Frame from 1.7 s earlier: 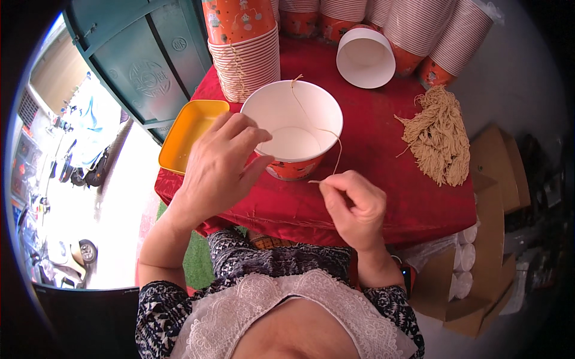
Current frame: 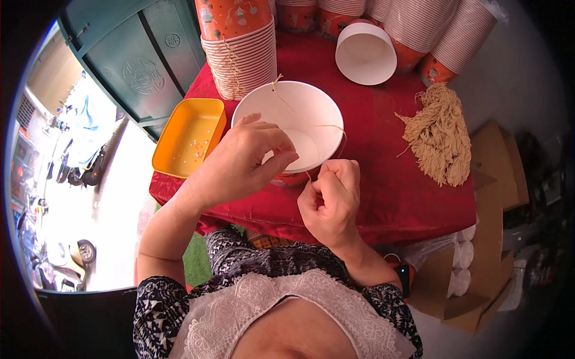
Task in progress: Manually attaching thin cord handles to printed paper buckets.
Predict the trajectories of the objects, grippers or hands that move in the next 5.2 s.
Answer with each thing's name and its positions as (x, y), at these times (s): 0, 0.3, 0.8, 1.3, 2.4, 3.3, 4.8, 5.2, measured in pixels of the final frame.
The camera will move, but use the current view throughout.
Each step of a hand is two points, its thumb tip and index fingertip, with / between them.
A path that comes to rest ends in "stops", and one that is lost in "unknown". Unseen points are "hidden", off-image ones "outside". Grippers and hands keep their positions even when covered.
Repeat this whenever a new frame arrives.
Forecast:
orange printed paper bucket: (289, 132) (289, 131) (288, 131) (284, 130) (296, 94) (301, 96) (294, 95) (294, 95)
thin tan cord: (338, 128) (337, 127) (337, 128) (339, 136) (309, 112) (317, 124) (290, 161) (290, 161)
left hand: (286, 158)/(285, 156) (287, 158)/(291, 153) (296, 167)/(301, 164) (296, 174)/(292, 171) (309, 132)/(303, 131) (325, 132)/(321, 130) (315, 132)/(315, 135) (316, 133)/(314, 134)
right hand: (316, 184)/(320, 190) (313, 183)/(316, 182) (305, 177)/(312, 179) (337, 165)/(338, 179) (330, 120)/(332, 129) (334, 149)/(339, 147) (324, 132)/(321, 123) (323, 130)/(323, 127)

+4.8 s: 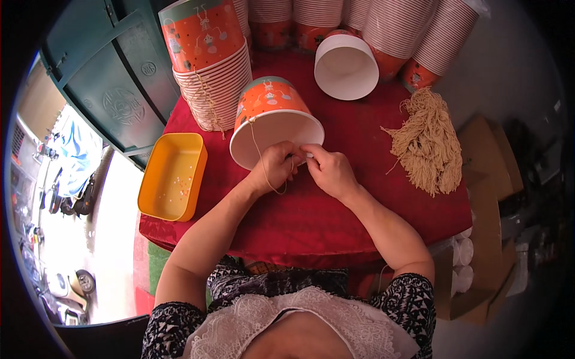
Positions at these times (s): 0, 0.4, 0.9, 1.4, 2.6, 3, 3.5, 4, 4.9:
thin tan cord: (277, 190) (277, 190) (279, 189) (277, 189) (283, 195) (281, 195) (280, 189) (275, 191) (290, 187)
left hand: (299, 157)/(299, 160) (301, 158)/(299, 160) (302, 156)/(300, 157) (297, 164)/(298, 158) (298, 156)/(293, 152) (295, 158)/(292, 154) (287, 154)/(288, 152) (296, 160)/(293, 161) (297, 167)/(297, 161)
right hand: (309, 157)/(305, 147) (308, 155)/(307, 152) (311, 158)/(312, 158) (309, 152)/(307, 149) (312, 150)/(302, 143) (308, 155)/(307, 152) (304, 167)/(307, 164) (309, 170)/(307, 162) (310, 159)/(309, 157)

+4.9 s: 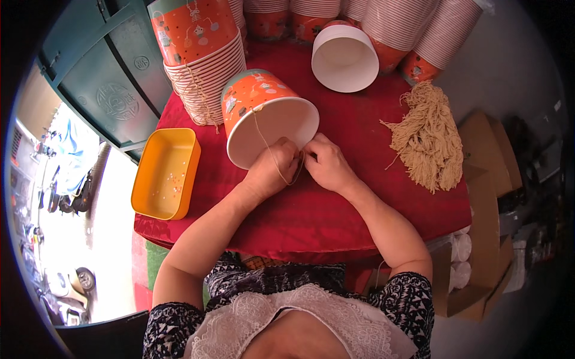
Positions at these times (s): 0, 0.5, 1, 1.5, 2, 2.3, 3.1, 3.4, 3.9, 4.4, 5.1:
left hand: (293, 161)/(293, 155) (291, 159)/(289, 156) (293, 158)/(292, 155) (291, 151)/(290, 153) (289, 145)/(290, 152) (285, 157)/(285, 152) (288, 160)/(286, 156) (286, 157)/(286, 157) (281, 154)/(281, 152) (286, 161)/(284, 158) (281, 155)/(278, 155)
right hand: (307, 153)/(306, 151) (303, 151)/(304, 148) (306, 154)/(302, 149) (301, 158)/(300, 151) (298, 153)/(299, 151) (297, 154)/(299, 152) (299, 155)/(300, 152) (297, 158)/(299, 155) (296, 155)/(294, 154) (297, 155)/(295, 155) (305, 161)/(300, 158)

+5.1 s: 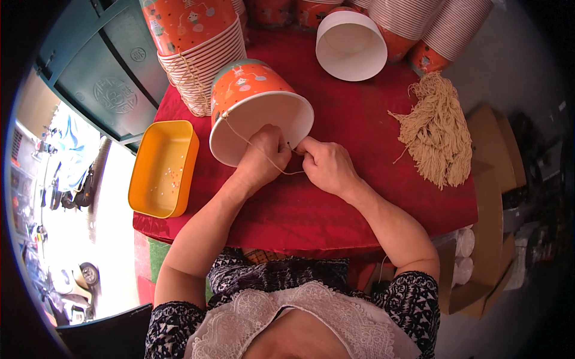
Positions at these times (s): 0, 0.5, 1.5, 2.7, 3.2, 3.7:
orange printed paper bucket: (258, 109) (249, 115) (269, 87) (109, 103) (91, 53) outside
thin tan cord: (280, 171) (253, 159) hidden (167, 103) (154, 70) (145, 43)
left hand: (283, 147)/(280, 146) (275, 144)/(269, 144) (207, 171)/(205, 160) (84, 140)/(87, 131) (80, 57)/(74, 68) outside/(108, 4)
right hand: (309, 153)/(304, 150) (299, 150)/(300, 151) (327, 121)/(325, 124) (313, 135)/(313, 115) (314, 137)/(309, 128) (309, 144)/(304, 141)

